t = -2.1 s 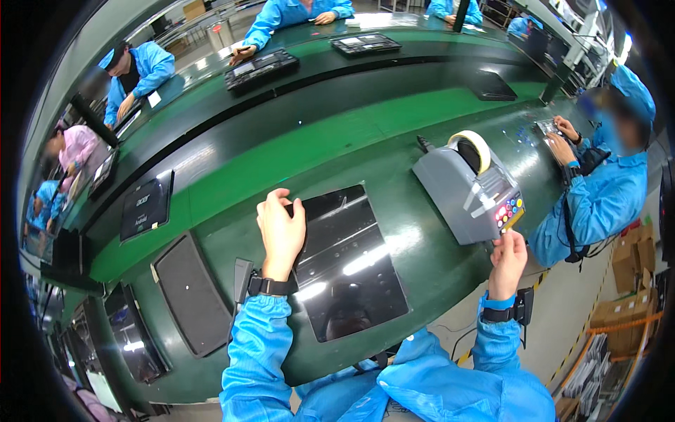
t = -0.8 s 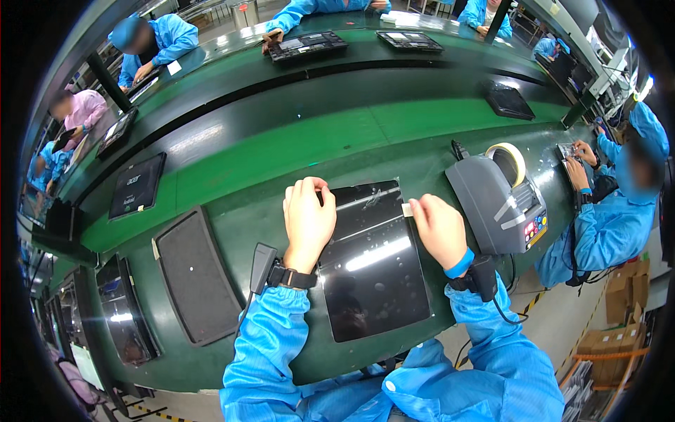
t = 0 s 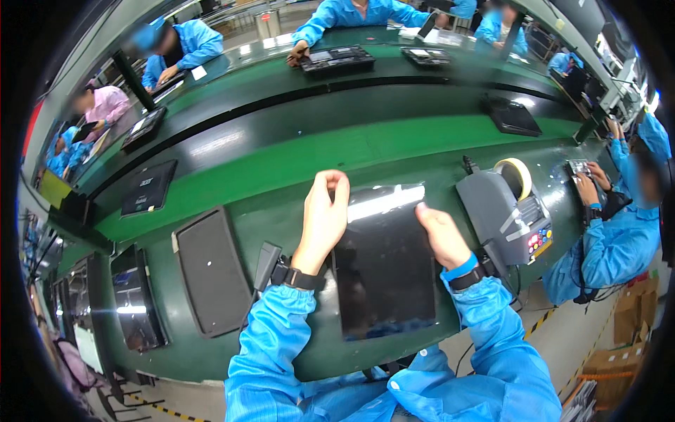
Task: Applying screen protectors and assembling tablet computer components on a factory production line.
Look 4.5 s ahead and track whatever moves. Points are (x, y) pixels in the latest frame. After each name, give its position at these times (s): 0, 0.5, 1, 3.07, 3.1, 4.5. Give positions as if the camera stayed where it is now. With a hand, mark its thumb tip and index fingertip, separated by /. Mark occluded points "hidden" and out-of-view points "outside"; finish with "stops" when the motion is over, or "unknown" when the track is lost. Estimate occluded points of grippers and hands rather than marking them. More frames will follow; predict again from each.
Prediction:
black Acer tablet: (384, 263) (379, 211) (371, 214) (376, 235) (376, 235) (286, 152)
small piece of beige tape: hidden hidden (419, 235) hidden hidden (327, 150)
small piece of beige tape: hidden hidden hidden (373, 188) (373, 186) (244, 136)
left hand: (340, 180)/(339, 175) (327, 216)/(308, 191) (304, 205)/(293, 190) (342, 226)/(326, 203) (342, 226)/(326, 203) (228, 150)/(238, 150)
right hand: (423, 204)/(411, 221) (448, 202)/(426, 203) (449, 249)/(438, 255) (396, 207)/(394, 197) (392, 206)/(389, 197) (433, 192)/(428, 200)

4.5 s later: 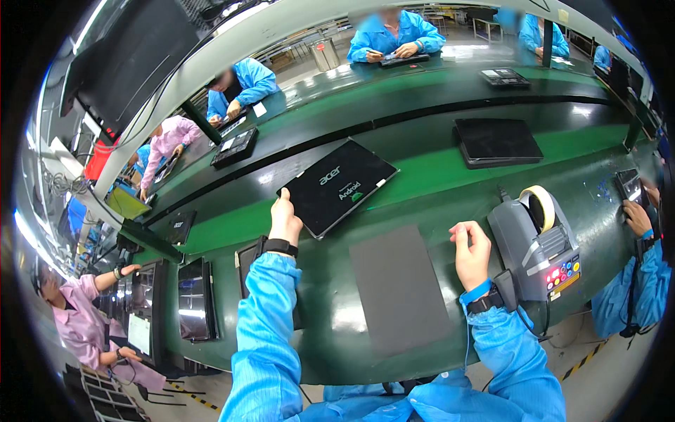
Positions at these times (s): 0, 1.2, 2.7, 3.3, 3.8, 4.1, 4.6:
black Acer tablet: (340, 187) (300, 186) stops
black Acer tablet: (497, 139) (490, 145) (403, 289) stops
dark gray foam tray: (502, 164) (493, 166) (412, 359) hidden hidden hidden hidden
small piece of beige tape: (381, 183) (291, 210) stops
small piece of beige tape: hidden hidden hidden hidden (560, 293) (520, 274) (441, 237)
left hand: (287, 186)/(296, 186) (441, 144)/(433, 159) (363, 244)/(367, 242) (384, 218)/(382, 217) (382, 219)/(380, 217) (388, 218)/(386, 216) unknown
right hand: (461, 226)/(457, 233) (445, 229)/(442, 236) (435, 255)/(443, 236) (555, 308)/(554, 301) (565, 295)/(555, 294) (561, 294)/(557, 292) (440, 232)/(447, 240)

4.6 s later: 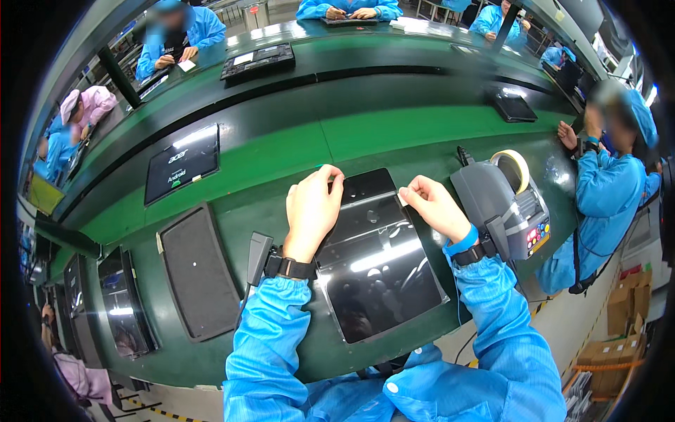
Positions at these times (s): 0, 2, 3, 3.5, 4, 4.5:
black Acer tablet: (378, 255) (387, 247) (365, 196) (368, 211) (387, 211) (408, 238)
small piece of beige tape: (402, 197) hidden (419, 235) (415, 243) (426, 248) hidden
small piece of beige tape: hidden hidden hidden hidden (525, 247) (466, 256)
right hand: (402, 191)/(408, 200) (423, 190)/(403, 199) (451, 240)/(441, 239) (512, 272)/(504, 271) (531, 250)/(520, 248) (487, 263)/(498, 251)

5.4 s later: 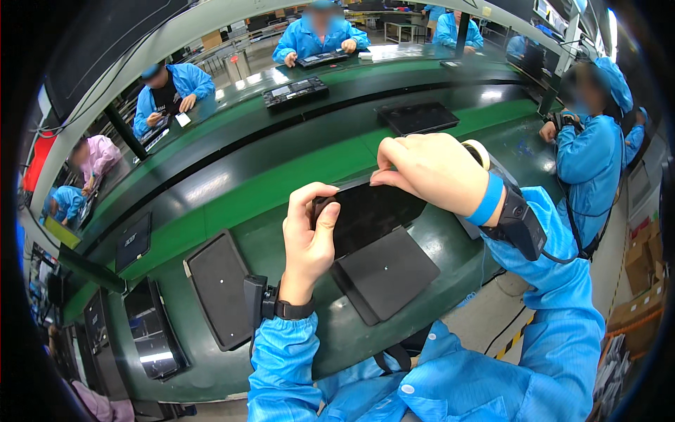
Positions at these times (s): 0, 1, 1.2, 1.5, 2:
black Acer tablet: (371, 214) (361, 215) (363, 213) (342, 198) (250, 181)
small piece of beige tape: hidden hidden hidden (394, 219) (280, 191)
left hand: (335, 204)/(326, 189) (325, 200)/(317, 186) (323, 199)/(315, 184) (267, 188)/(254, 176) (194, 168)/(193, 169)
right hand: (381, 178)/(397, 162) (362, 184)/(358, 174) (363, 186)/(357, 170) (445, 186)/(437, 172) (439, 244)/(434, 246)

